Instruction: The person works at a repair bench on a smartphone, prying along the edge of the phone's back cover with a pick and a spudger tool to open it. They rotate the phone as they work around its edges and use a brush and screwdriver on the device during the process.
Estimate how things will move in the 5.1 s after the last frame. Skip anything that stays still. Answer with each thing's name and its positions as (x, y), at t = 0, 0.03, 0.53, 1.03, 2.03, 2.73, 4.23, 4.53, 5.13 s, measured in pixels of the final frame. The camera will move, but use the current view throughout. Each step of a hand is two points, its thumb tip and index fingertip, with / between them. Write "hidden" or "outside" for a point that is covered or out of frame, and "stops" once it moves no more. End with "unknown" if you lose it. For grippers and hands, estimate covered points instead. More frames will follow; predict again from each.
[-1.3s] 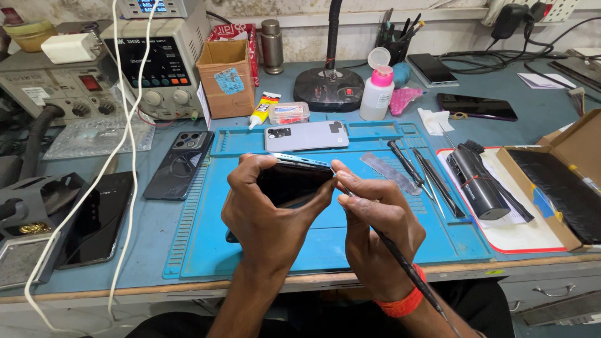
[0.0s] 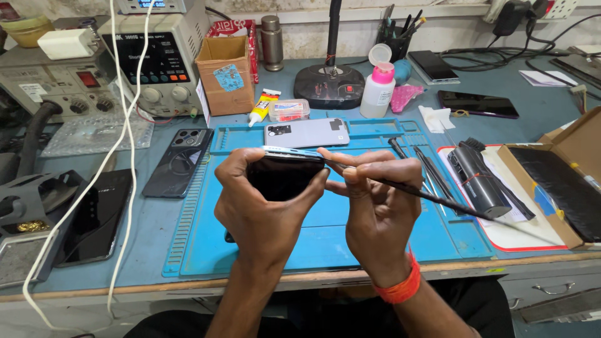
black smartphone with light blue frame: (285, 178) (285, 178) (285, 176) (270, 176) (292, 186) (299, 187) (301, 189) stops
long thin black pry tool: (432, 198) (433, 197) (429, 168) (428, 138) hidden hidden hidden hidden hidden
left hand: (328, 172)/(256, 152) (328, 172)/(255, 152) (328, 171)/(255, 150) (313, 178)/(238, 142) (325, 196)/(265, 137) (223, 161)/(213, 163) (325, 167)/(310, 158) (324, 160)/(308, 155) (325, 166)/(306, 159)
right hand: (344, 174)/(361, 168) (344, 172)/(361, 167) (350, 160)/(367, 151) (369, 145)/(374, 135) (326, 180)/(316, 165) (331, 165)/(320, 153) (328, 178)/(318, 161) (328, 175)/(317, 158) (332, 175)/(313, 154)

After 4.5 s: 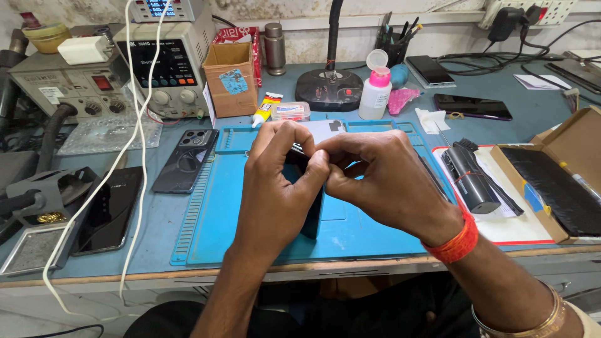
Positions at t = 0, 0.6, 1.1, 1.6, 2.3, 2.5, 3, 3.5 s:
right hand: (324, 171)/(315, 155) (329, 170)/(311, 152) (321, 180)/(314, 155) (328, 183)/(316, 158) (328, 194)/(318, 169) (325, 202)/(313, 177) (330, 198)/(319, 175) (329, 201)/(319, 181)

